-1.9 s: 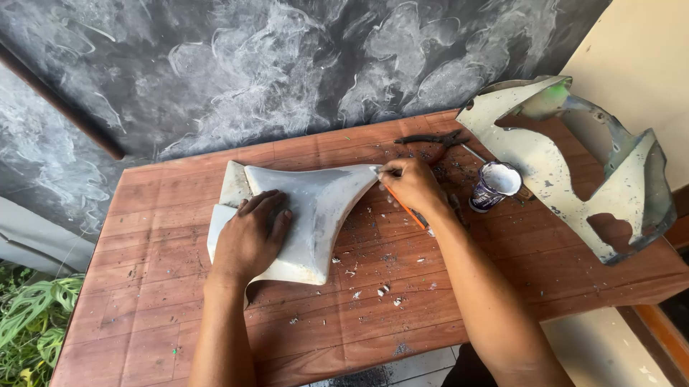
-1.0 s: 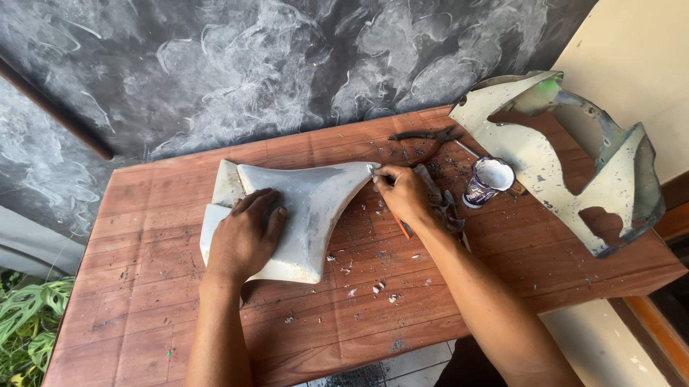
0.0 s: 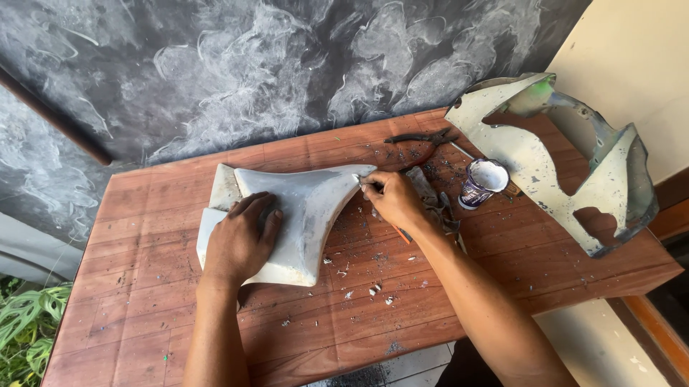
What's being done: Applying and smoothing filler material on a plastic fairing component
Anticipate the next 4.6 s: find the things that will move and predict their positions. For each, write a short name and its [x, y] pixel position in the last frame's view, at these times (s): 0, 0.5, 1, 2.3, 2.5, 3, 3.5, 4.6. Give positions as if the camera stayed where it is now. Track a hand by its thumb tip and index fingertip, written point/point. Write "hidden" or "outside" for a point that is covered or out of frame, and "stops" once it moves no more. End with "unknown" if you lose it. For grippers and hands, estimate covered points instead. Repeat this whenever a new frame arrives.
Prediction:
right hand: [368, 188]/[363, 183] [367, 187]/[363, 183] [374, 182]/[367, 176] [382, 180]/[378, 176] [380, 180]/[377, 176] [378, 186]/[375, 181] [378, 186]/[375, 180] [366, 189]/[360, 185]

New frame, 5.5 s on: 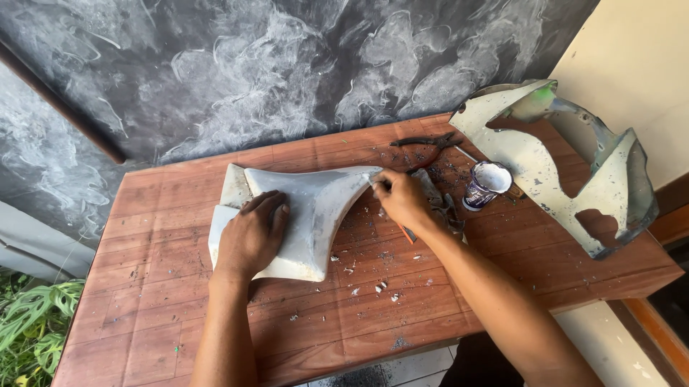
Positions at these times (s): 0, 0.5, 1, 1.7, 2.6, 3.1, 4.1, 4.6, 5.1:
small orange-handled brush: [391, 212] [386, 218] [390, 216] [383, 213] [385, 213] [372, 214] [365, 210] [345, 194] [349, 189]
right hand: [376, 188]/[372, 184] [373, 198]/[366, 195] [376, 192]/[369, 190] [368, 190]/[362, 187] [369, 189]/[364, 186] [354, 194]/[350, 192] [351, 195]/[345, 190] [351, 197]/[343, 192] [358, 196]/[350, 191]

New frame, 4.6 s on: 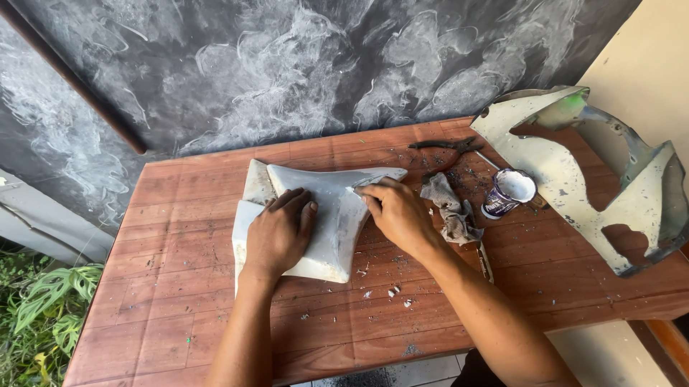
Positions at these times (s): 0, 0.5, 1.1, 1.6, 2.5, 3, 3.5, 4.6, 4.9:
small orange-handled brush: [364, 195] [368, 190] [363, 201] [404, 208] [388, 186] [371, 194] [384, 186] [361, 201] [357, 203]
right hand: [370, 198]/[362, 193] [377, 197]/[369, 192] [371, 205]/[363, 201] [398, 204]/[380, 177] [391, 189]/[385, 185] [379, 198]/[370, 197] [390, 190]/[382, 186] [369, 206]/[361, 202] [366, 205]/[358, 202]

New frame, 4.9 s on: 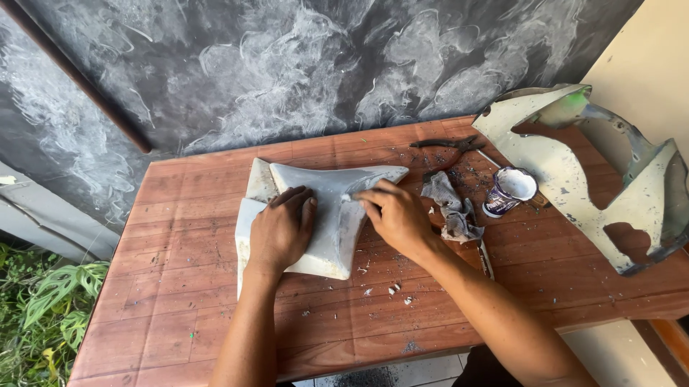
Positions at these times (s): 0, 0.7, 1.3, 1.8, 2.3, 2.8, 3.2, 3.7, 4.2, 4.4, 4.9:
small orange-handled brush: [357, 201] [356, 199] [365, 200] [367, 228] [361, 211] [366, 233] [368, 226] [384, 197] [374, 210] [369, 222] [380, 195]
right hand: [367, 204]/[359, 200] [364, 196]/[358, 191] [375, 202]/[368, 197] [363, 224]/[356, 221] [365, 213]/[357, 209] [361, 232]/[351, 228] [366, 226]/[357, 224] [388, 200]/[379, 197] [381, 215]/[370, 209] [374, 226]/[363, 220] [385, 200]/[377, 195]

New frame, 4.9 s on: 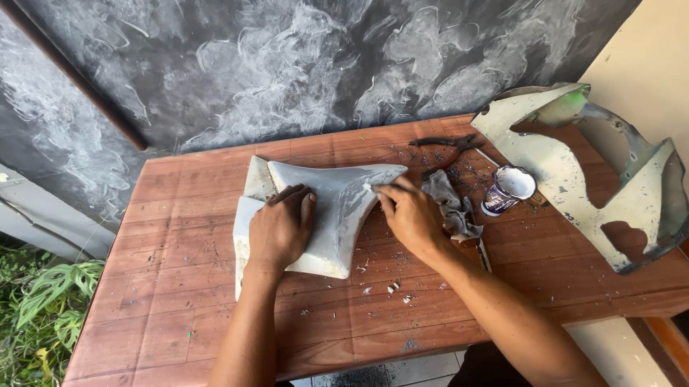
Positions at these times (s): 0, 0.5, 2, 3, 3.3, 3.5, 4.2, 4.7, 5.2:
small orange-handled brush: [379, 193] [385, 189] [386, 190] [380, 190] [415, 178] [414, 180] [388, 201] [391, 192] [385, 200]
right hand: [385, 198]/[376, 194] [391, 191]/[384, 187] [388, 191]/[379, 186] [385, 197]/[374, 188] [414, 176]/[412, 170] [413, 182]/[411, 178] [393, 203]/[386, 200] [392, 198]/[389, 193] [390, 205]/[383, 200]

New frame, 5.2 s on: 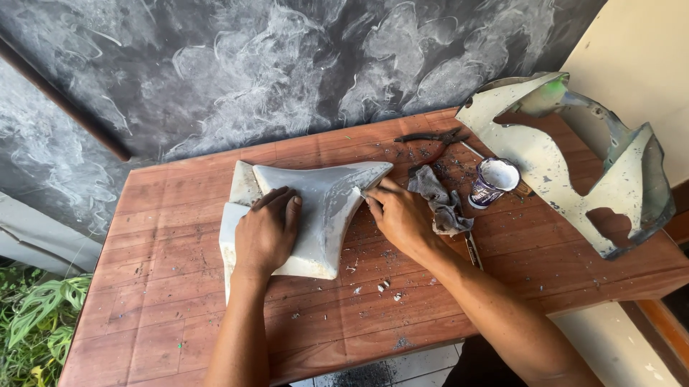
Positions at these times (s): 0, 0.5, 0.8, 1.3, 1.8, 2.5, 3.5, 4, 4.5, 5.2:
grey-white plastic fairing panel: [301, 215] [302, 215] [302, 215] [300, 216] [300, 215] [287, 218] [294, 211] stops
small orange-handled brush: [369, 200] [366, 208] [368, 213] [372, 200] [366, 219] [377, 202] [368, 197] [356, 205] [354, 213] [356, 204]
left hand: [299, 196]/[299, 196] [300, 196]/[300, 197] [299, 195]/[297, 195] [325, 281]/[301, 196] [327, 280]/[303, 197] [224, 197]/[252, 207] [324, 269]/[306, 226] stops
right hand: [374, 205]/[367, 199] [371, 209]/[366, 205] [367, 213]/[359, 209] [372, 202]/[368, 200] [365, 218]/[361, 215] [381, 201]/[376, 196] [373, 202]/[366, 197] [358, 208]/[352, 205] [356, 214]/[350, 210] [358, 207]/[352, 202]

